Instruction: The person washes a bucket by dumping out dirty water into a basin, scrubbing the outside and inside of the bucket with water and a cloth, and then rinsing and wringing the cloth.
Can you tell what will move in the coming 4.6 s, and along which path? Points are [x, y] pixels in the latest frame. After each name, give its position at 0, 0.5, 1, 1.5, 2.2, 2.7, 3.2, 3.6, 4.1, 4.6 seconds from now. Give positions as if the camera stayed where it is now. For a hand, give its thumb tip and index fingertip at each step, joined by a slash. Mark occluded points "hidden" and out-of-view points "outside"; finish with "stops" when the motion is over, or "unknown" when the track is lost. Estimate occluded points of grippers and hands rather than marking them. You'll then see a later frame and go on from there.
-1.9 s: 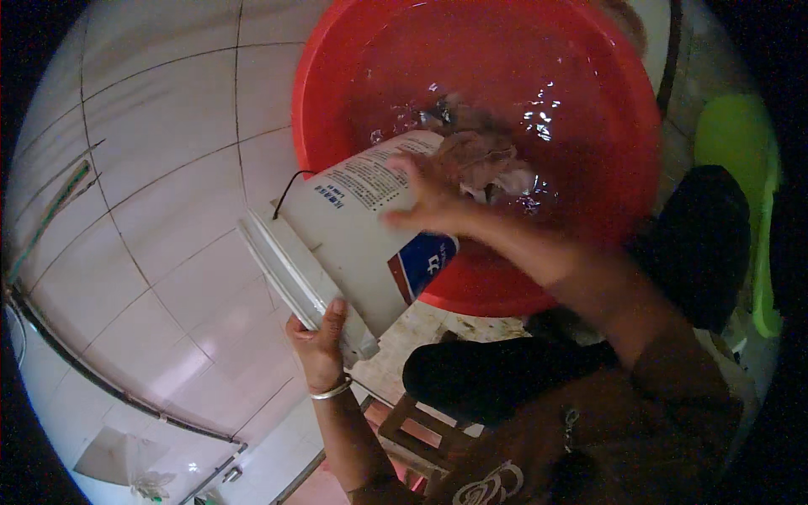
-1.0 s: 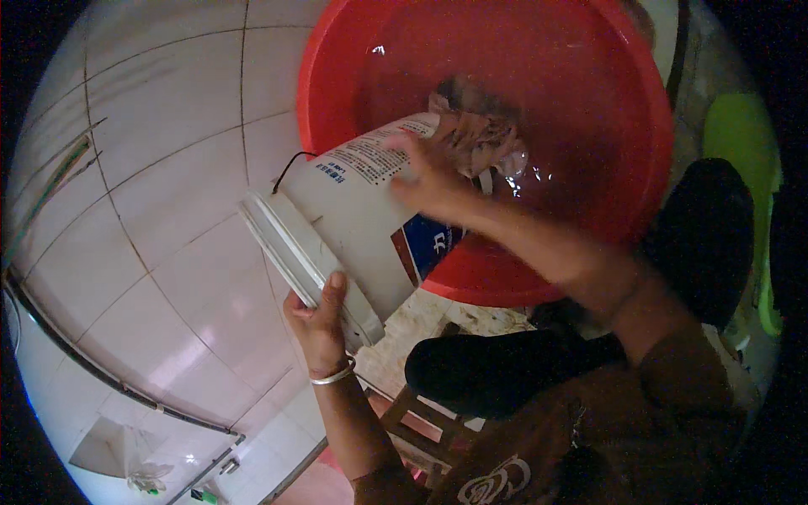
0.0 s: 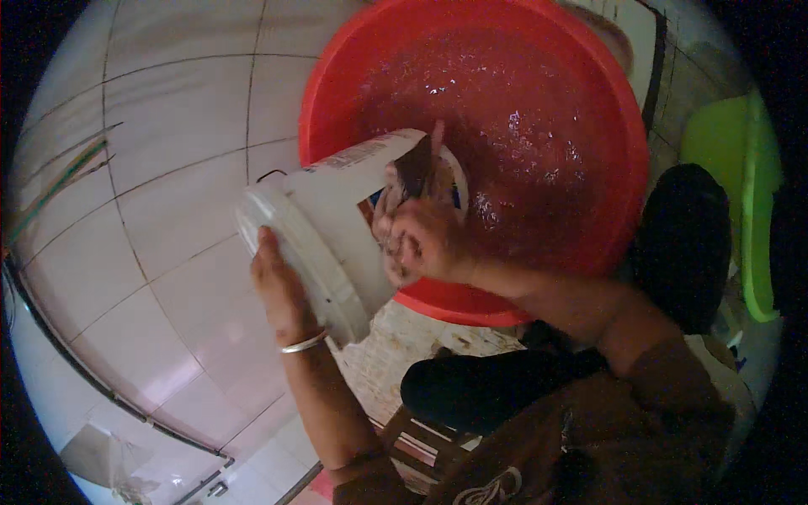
white plastic bucket with blue label: [347, 234] [371, 239] [363, 274] [396, 258] [371, 277] [374, 283] [376, 250] [361, 259] [401, 260] [392, 264]
pink cloth with striped trim: [404, 208] [474, 151] [379, 219] [493, 150] [347, 234] [319, 250] [388, 225] [362, 209] [354, 204] [408, 224]
left hand: [266, 234]/[300, 235] [334, 308]/[351, 326] [384, 352]/[394, 365] [384, 367]/[390, 369] [385, 339]/[388, 354] [412, 360]/[406, 368] [395, 327]/[369, 311] [424, 329]/[395, 319] [436, 367]/[416, 355] [434, 343]/[396, 334]
right hand: [408, 228]/[401, 217] [479, 140]/[471, 137] [392, 219]/[393, 193] [494, 146]/[491, 140] [271, 251]/[276, 240] [272, 239]/[297, 236] [378, 315]/[358, 300] [280, 214]/[294, 216] [297, 233]/[298, 227] [345, 308]/[332, 299]

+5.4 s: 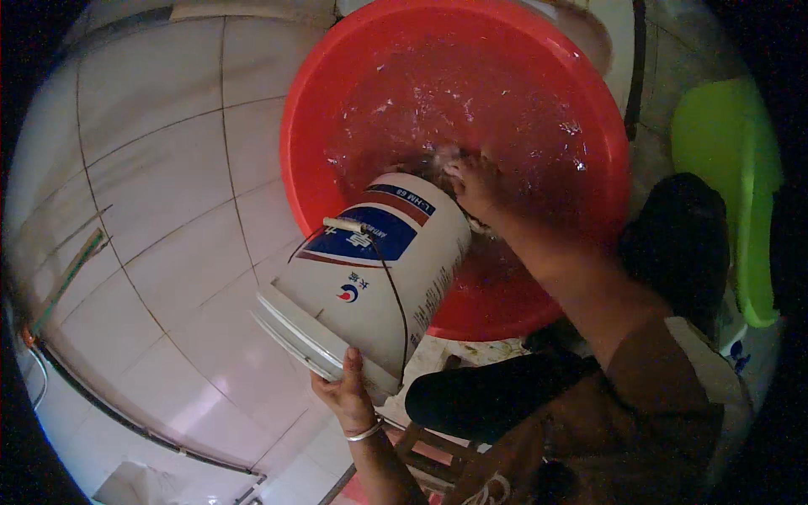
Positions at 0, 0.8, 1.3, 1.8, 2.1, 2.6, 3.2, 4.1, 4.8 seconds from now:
white plastic bucket with blue label: [369, 278] [368, 282] [348, 301] [327, 307] [343, 312] [347, 288] [335, 296] [344, 300] [351, 298]
pink cloth with striped trim: [452, 169] [468, 150] [432, 175] [388, 226] [410, 227] [413, 183] [395, 264] [397, 259] [452, 278]
left hand: [355, 349]/[339, 346] [351, 381]/[330, 374] [289, 395]/[281, 389] [281, 395]/[284, 385] [284, 396]/[288, 386] [279, 383]/[286, 371] [280, 387]/[287, 373] [281, 386]/[285, 376] [298, 368]/[294, 366]
right hand: [453, 174]/[445, 161] [434, 160]/[426, 157] [411, 169]/[400, 161] [325, 264]/[303, 245] [373, 248]/[360, 237] [336, 183]/[337, 184] [372, 268]/[370, 258] [387, 252]/[376, 235] [445, 200]/[448, 198]

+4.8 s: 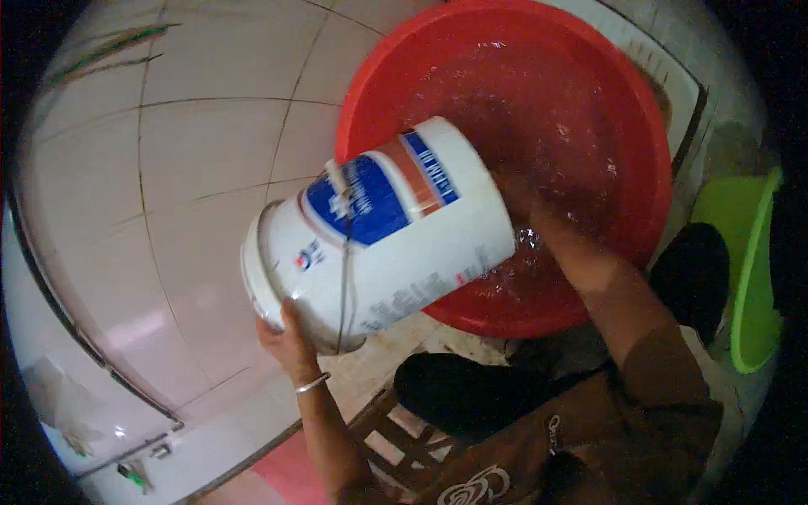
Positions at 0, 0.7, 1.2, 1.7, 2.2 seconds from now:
white plastic bucket with blue label: [379, 237] [332, 253] [354, 257] [347, 332] [413, 409]
pink cloth with striped trim: [492, 248] [513, 281] hidden hidden hidden
left hand: [288, 299]/[280, 297] [341, 251]/[301, 256] [507, 354]/[490, 335] [325, 352]/[316, 328] [327, 426]/[313, 410]
right hand: [495, 179]/[495, 180] [526, 273]/[536, 260] [484, 288]/[499, 183] [431, 352]/[342, 253] [592, 318]/[568, 307]

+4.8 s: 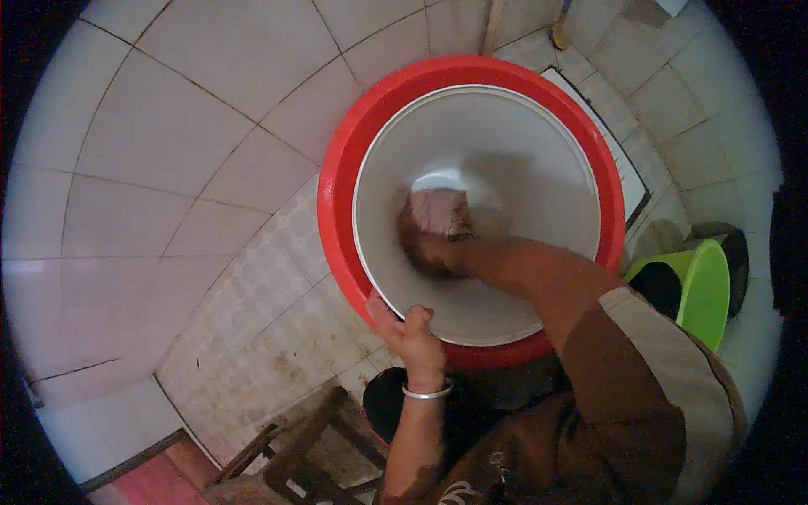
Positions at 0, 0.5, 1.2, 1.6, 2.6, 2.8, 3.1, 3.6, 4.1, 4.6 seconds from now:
white plastic bucket with blue label: [476, 215] [451, 257] [561, 318] [538, 423] outside hidden [709, 444] [671, 331] [575, 328] [595, 337]
pink cloth with striped trim: [438, 215] [440, 214] [496, 294] [483, 372] [624, 416] outside [639, 346] [569, 285] [474, 240] [489, 347]
left hand: [419, 308]/[399, 283] [381, 332]/[363, 300] [440, 394]/[396, 362] [399, 461]/[363, 419] outside unknown
right hand: [400, 221]/[403, 199] [436, 242]/[419, 231] [450, 306]/[443, 283] [429, 375]/[429, 356] [655, 495]/[668, 439] outside [706, 363]/[690, 291] [560, 276]/[530, 282] [496, 272]/[479, 241] [482, 350]/[475, 340]

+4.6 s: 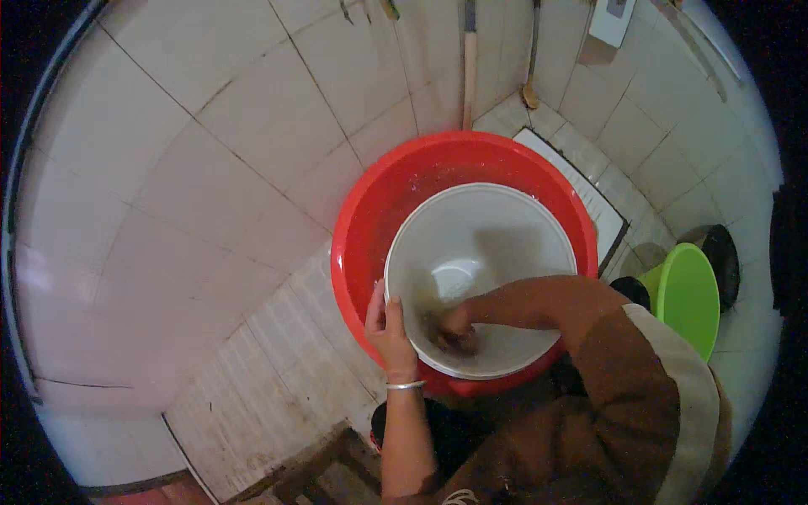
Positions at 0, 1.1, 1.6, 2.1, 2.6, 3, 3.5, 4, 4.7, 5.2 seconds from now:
white plastic bucket with blue label: [480, 280] [592, 196] [394, 336] [186, 485] [245, 285] [350, 252] [331, 298] [269, 378] stops
pink cloth with striped trim: [454, 335] [585, 172] hidden hidden hidden [493, 192] [457, 230] [492, 228] [453, 230] [436, 230]
left hand: [395, 295]/[384, 278] [563, 156]/[537, 159] [603, 222]/[551, 185] outside/[218, 490] [328, 210]/[281, 193] [306, 266]/[304, 263] [310, 329]/[311, 326] [478, 252]/[475, 254] [443, 227]/[448, 224] [423, 239]/[425, 238]
right hand: [447, 335]/[442, 330] [599, 178]/[583, 188] [399, 293]/[413, 244] unknown

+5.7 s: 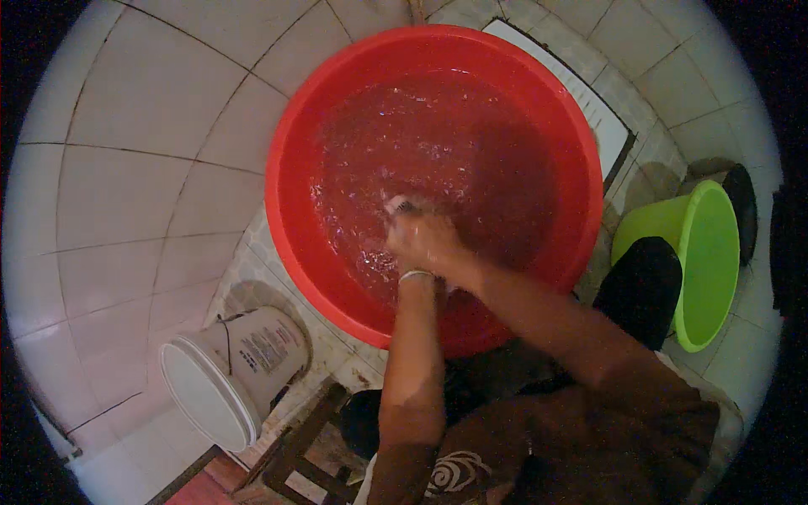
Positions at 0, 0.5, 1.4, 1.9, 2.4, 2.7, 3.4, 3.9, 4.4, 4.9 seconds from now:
pink cloth with striped trim: [410, 221] [460, 218] [386, 207] [406, 155] [413, 185] [438, 223] [146, 114] hidden hidden hidden
left hand: [395, 209]/[427, 195] [415, 219]/[428, 208] [298, 180]/[329, 138] [452, 223]/[455, 230] [381, 165]/[423, 156] [406, 200]/[425, 195] [141, 115]/[177, 98] unknown
right hand: [392, 227]/[399, 221] [461, 179]/[463, 164] [273, 136]/[281, 116] [450, 163]/[457, 128] [388, 264]/[378, 244] [430, 186]/[432, 183] [131, 146]/[126, 146] unknown

